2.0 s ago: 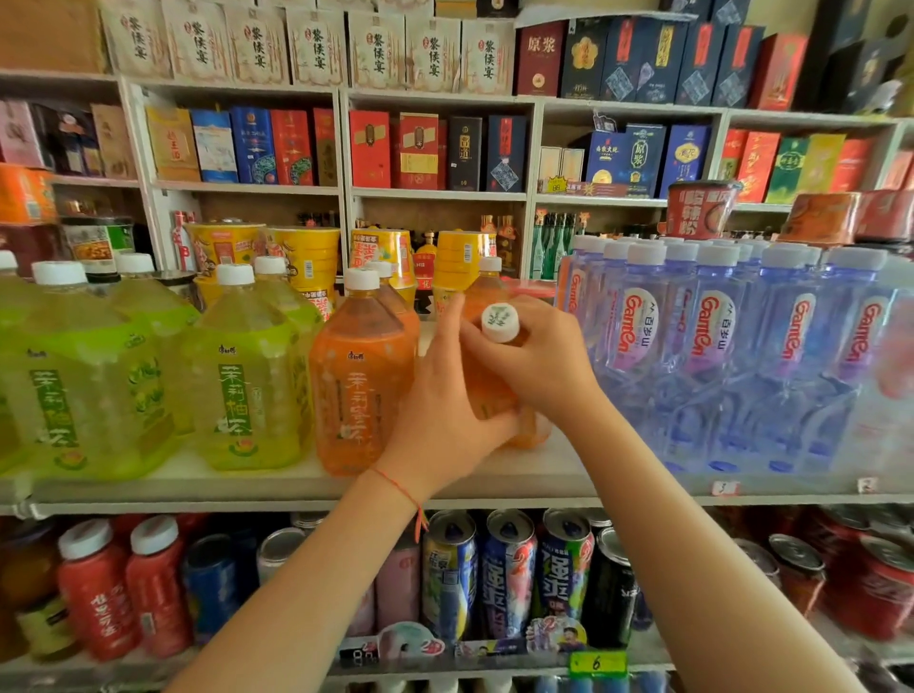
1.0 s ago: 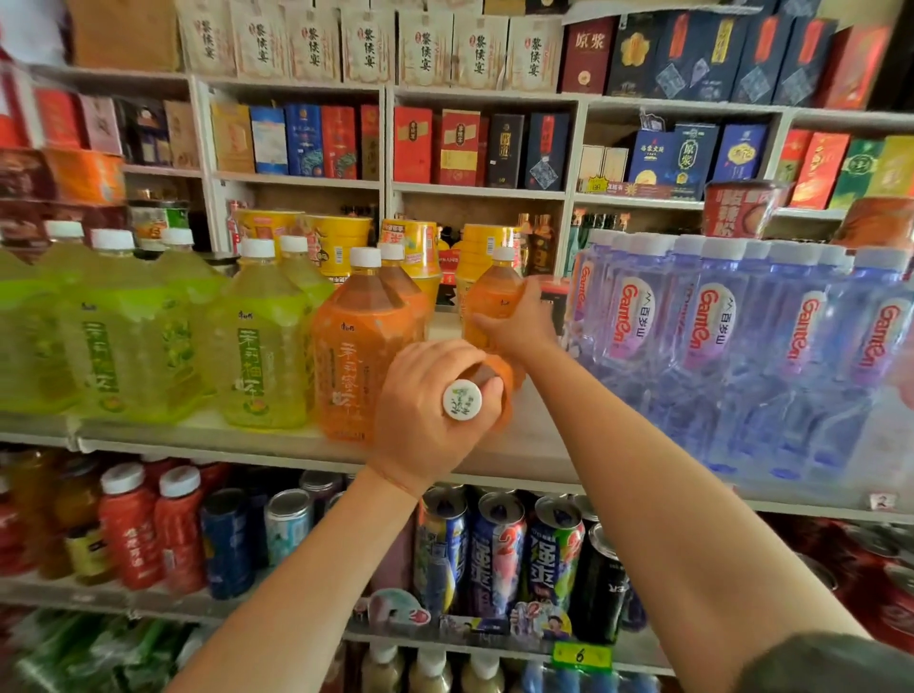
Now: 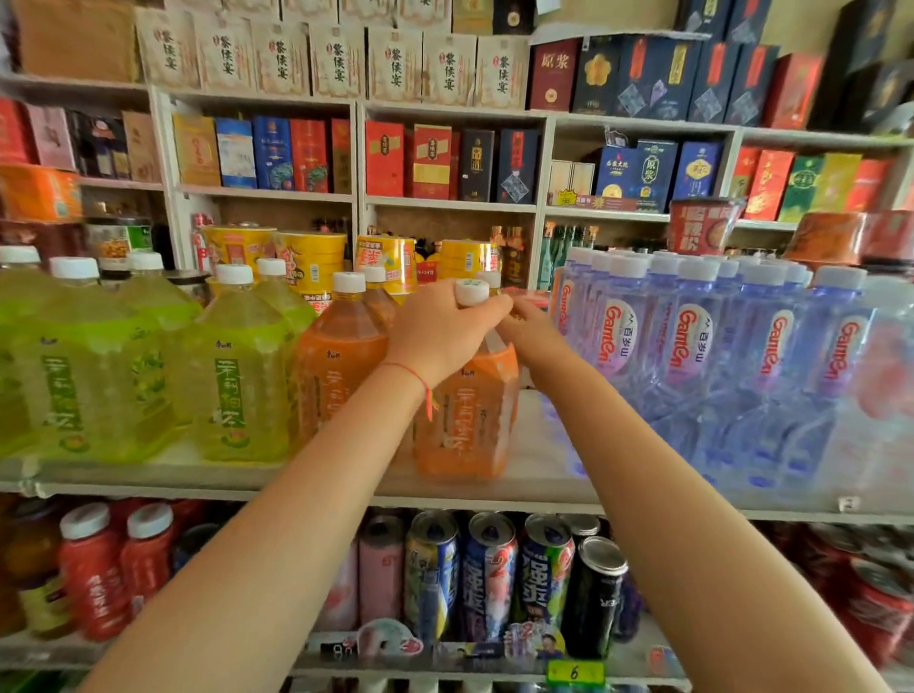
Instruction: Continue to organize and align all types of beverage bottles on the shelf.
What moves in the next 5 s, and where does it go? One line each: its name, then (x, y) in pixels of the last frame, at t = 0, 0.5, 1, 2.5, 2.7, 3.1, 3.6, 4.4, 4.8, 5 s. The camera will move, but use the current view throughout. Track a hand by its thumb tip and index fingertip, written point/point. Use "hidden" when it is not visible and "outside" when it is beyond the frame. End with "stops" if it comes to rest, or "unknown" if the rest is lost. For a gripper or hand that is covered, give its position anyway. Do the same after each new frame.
orange tea bottle: (467, 393) (487, 385) (492, 391) (516, 387) stops
orange tea bottle: (343, 372) (343, 372) (343, 372) (363, 382) (365, 382) (377, 383) (379, 386) (395, 388) (403, 389) (392, 388)
orange tea bottle: (380, 309) (380, 309) (380, 309) (353, 314) (354, 314) (367, 312) (382, 313) (404, 312) (399, 315) (398, 318)
left hand: (505, 293)/(488, 320) (438, 330)/(480, 345) (424, 335)/(485, 354) (308, 339)/(361, 350) (317, 348)/(372, 358) (330, 322)/(387, 339) (336, 336)/(389, 354) (361, 327)/(415, 347) (365, 330)/(418, 353) (275, 341)/(303, 328)
right hand: (479, 306)/(485, 304) (539, 345)/(497, 362) (556, 346)/(505, 362) (338, 332)/(392, 315) (367, 317)/(393, 311) (341, 289)/(384, 311) (355, 296)/(391, 314) (382, 308)/(413, 270) (384, 309)/(426, 268) (338, 314)/(352, 283)

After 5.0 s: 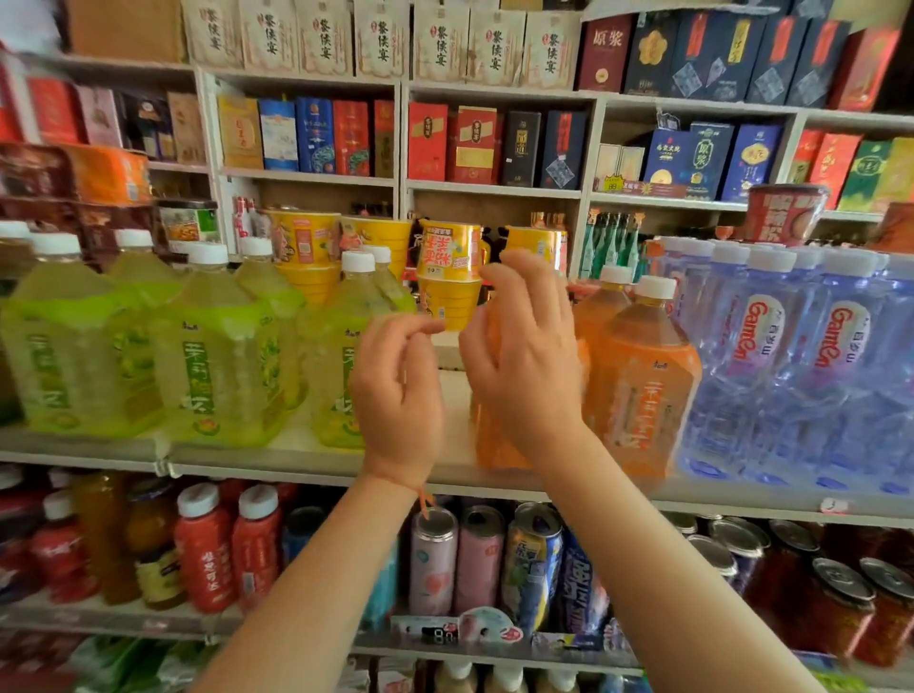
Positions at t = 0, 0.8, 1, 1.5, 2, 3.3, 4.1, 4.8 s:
orange tea bottle: (640, 386) (640, 386) (640, 386) (620, 384) (623, 382) (606, 382) (631, 387) (631, 387)
light green tea bottle: (347, 360) (375, 364) (398, 370) (421, 370) (423, 371) (410, 370) (441, 370) (441, 370)
light green tea bottle: (391, 297) (379, 295) (410, 297) (451, 307) (448, 303) (440, 306) (448, 299) (448, 299)
light green tea bottle: (217, 357) (217, 357) (217, 357) (217, 357) (217, 357) (217, 357) (261, 356) (360, 369)
light green tea bottle: (276, 317) (276, 317) (276, 317) (276, 317) (276, 317) (276, 317) (322, 307) (355, 299)
left hand: (414, 331)/(440, 318) (334, 307)/(389, 319) (357, 312)/(413, 324) (378, 311)/(430, 327) (390, 313)/(436, 333) (346, 322)/(378, 323) (189, 292)/(237, 308) (275, 294)/(327, 311)
right hand: (481, 305)/(490, 273) (382, 297)/(414, 304) (410, 303)/(436, 313) (671, 309)/(688, 297) (674, 334)/(618, 353) (671, 319)/(647, 297) (167, 327)/(294, 298) (247, 313)/(339, 266)

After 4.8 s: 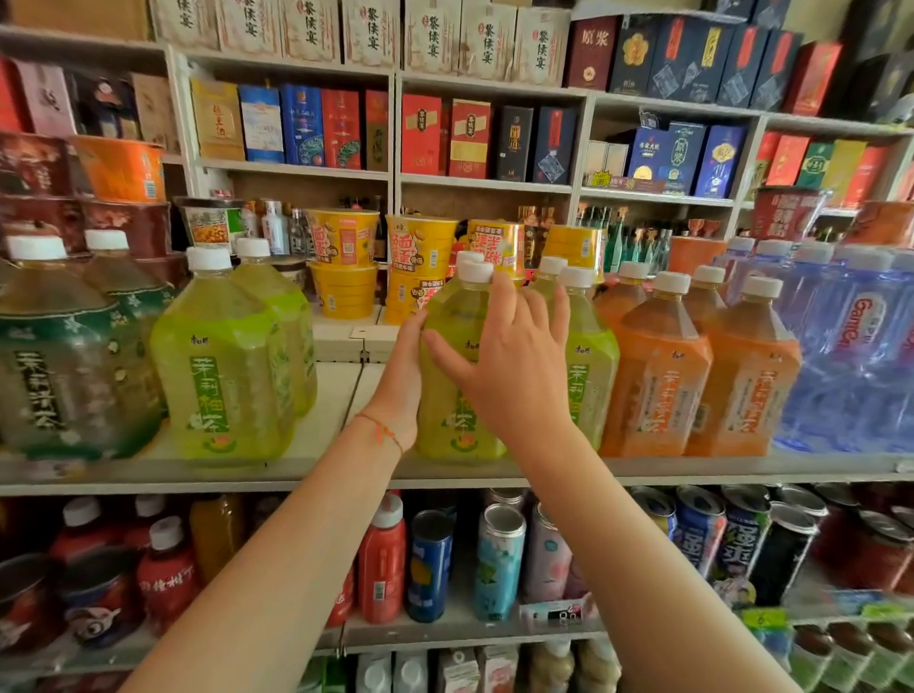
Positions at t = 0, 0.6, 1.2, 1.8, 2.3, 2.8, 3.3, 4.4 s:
light green tea bottle: (464, 372) (511, 369) stops
light green tea bottle: (451, 303) (474, 311) stops
light green tea bottle: (223, 366) (223, 366) (238, 364) (368, 371) (391, 369) stops
light green tea bottle: (280, 326) (280, 326) (238, 286) hidden hidden hidden outside outside
dark green label tea bottle: (60, 363) (60, 363) (60, 363) (60, 363) (60, 363) (104, 359) (175, 358) (348, 364)
dark green label tea bottle: (134, 314) (134, 314) (134, 314) (134, 314) (134, 314) (121, 282) (193, 287) hidden
left hand: (424, 304)/(476, 319) (287, 322)/(282, 287) (204, 296)/(259, 301) (330, 304)/(381, 309) (195, 317)/(214, 298) (4, 295)/(71, 298) (95, 300)/(142, 311) outside
right hand: (429, 325)/(500, 275) (391, 331)/(406, 281) (171, 311)/(232, 220) (321, 301)/(359, 250) (261, 295)/(267, 254) outside/(59, 223) (31, 290)/(75, 204) (70, 277)/(104, 203)

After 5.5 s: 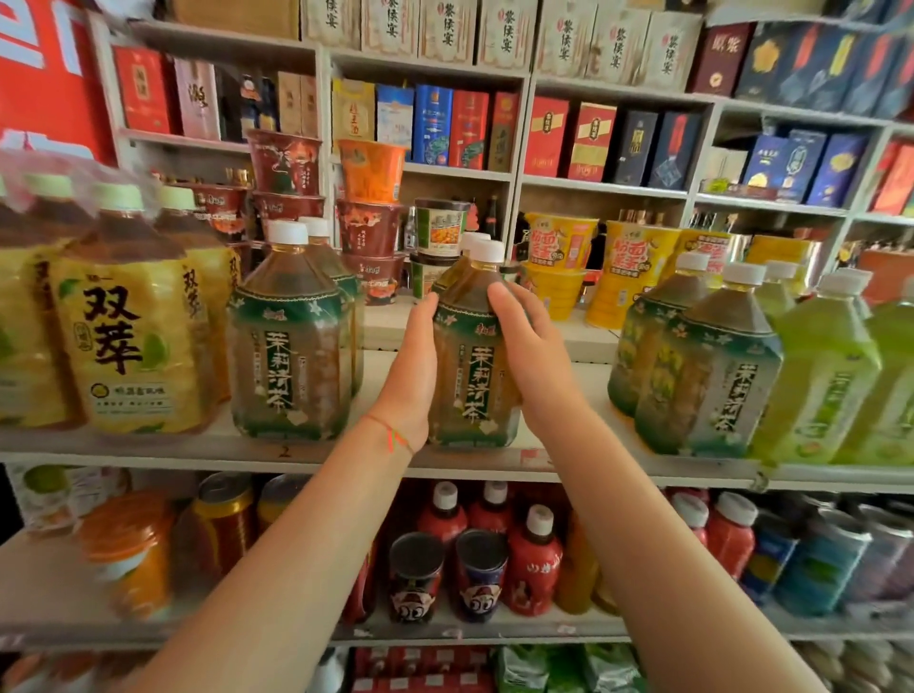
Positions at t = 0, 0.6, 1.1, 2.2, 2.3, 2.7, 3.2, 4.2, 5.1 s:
dark green label tea bottle: (477, 357) (574, 363) (590, 368) hidden hidden (600, 364) stops
dark green label tea bottle: (456, 286) (575, 292) (600, 286) hidden hidden (581, 307) stops
dark green label tea bottle: (290, 343) (290, 343) (290, 343) (301, 341) (304, 342) (370, 347) (499, 357) hidden hidden
dark green label tea bottle: (337, 300) (337, 300) (337, 300) hidden hidden (349, 270) (493, 279) hidden hidden
yellow label tea bottle: (136, 323) (136, 323) (136, 323) (136, 323) (136, 323) (136, 323) (136, 323) (136, 323) (208, 323)
left hand: (437, 296)/(489, 308) (543, 307)/(593, 324) (580, 310)/(608, 318) (244, 275)/(296, 285) (250, 277)/(304, 284) (319, 288)/(379, 297) (458, 296)/(513, 312) (153, 288)/(123, 250) (140, 270)/(220, 286)
right hand: (487, 283)/(492, 278) (615, 300)/(625, 284) (602, 315)/(608, 289) (258, 312)/(332, 265) (256, 307)/(345, 264) (342, 309)/(399, 268) (477, 319)/(534, 254) (256, 335)/(265, 284) (143, 288)/(241, 263)

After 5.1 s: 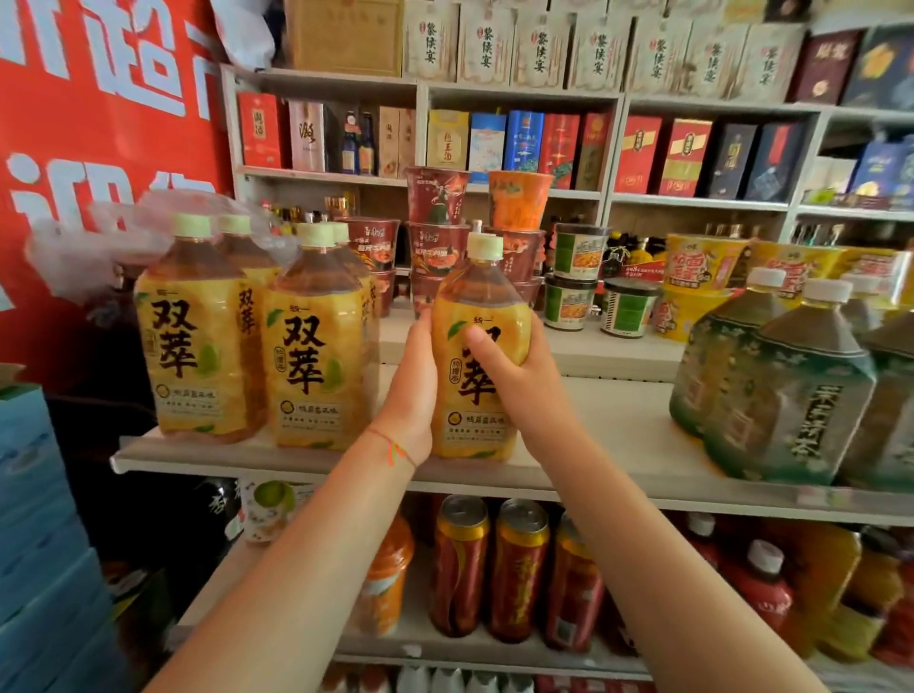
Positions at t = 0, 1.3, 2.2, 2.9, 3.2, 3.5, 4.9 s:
yellow label tea bottle: (478, 357) (693, 379) (704, 376) stops
yellow label tea bottle: hidden (697, 301) (656, 309) stops
yellow label tea bottle: (317, 349) (317, 349) (323, 347) (433, 353) (543, 364) (562, 366) (612, 367)
yellow label tea bottle: (357, 307) (357, 307) hidden hidden hidden (553, 288) (564, 303)
left hand: (428, 309)/(489, 323) (658, 325)/(714, 344) (254, 298)/(302, 300) (376, 301)/(450, 324) (493, 311)/(566, 335) (515, 311)/(587, 335) (167, 269)/(237, 291)
right hand: (464, 329)/(498, 301) (700, 345)/(713, 293) (317, 355)/(377, 311) (403, 337)/(445, 313) (532, 344)/(557, 324) (548, 358)/(616, 304) (171, 322)/(246, 273)

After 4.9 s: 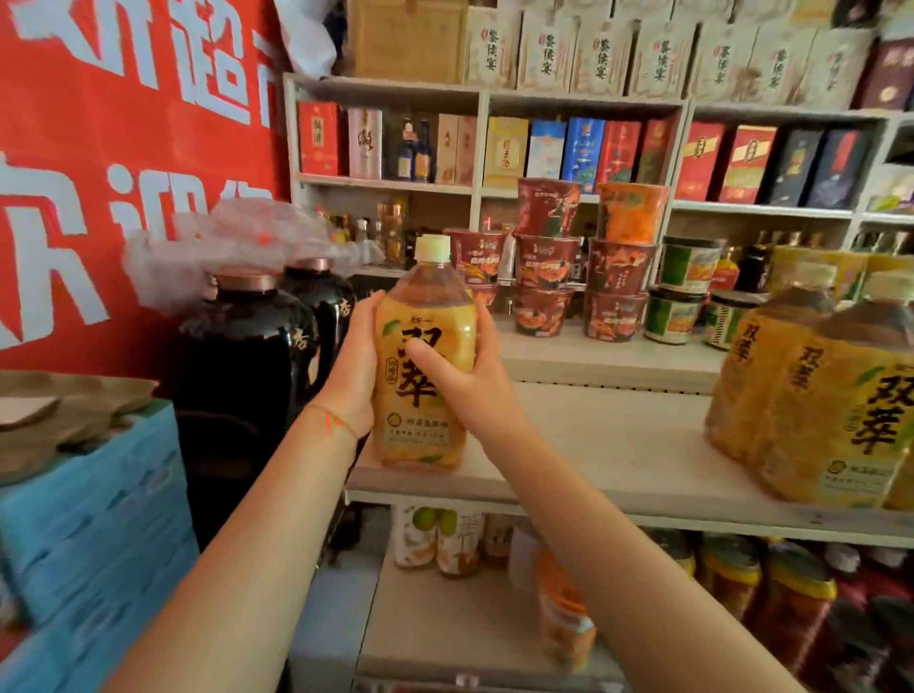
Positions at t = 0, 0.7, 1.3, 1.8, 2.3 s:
yellow label tea bottle: (426, 364) (587, 374) (710, 388) (733, 388) (728, 389)
left hand: (381, 293)/(437, 313) (551, 297)/(609, 324) (664, 323)/(723, 340) (696, 322)/(743, 329) (695, 318)/(716, 327)
right hand: (404, 349)/(454, 296) (579, 344)/(600, 308) (730, 368)/(772, 301) (750, 365)/(751, 307) (826, 366)/(838, 293)

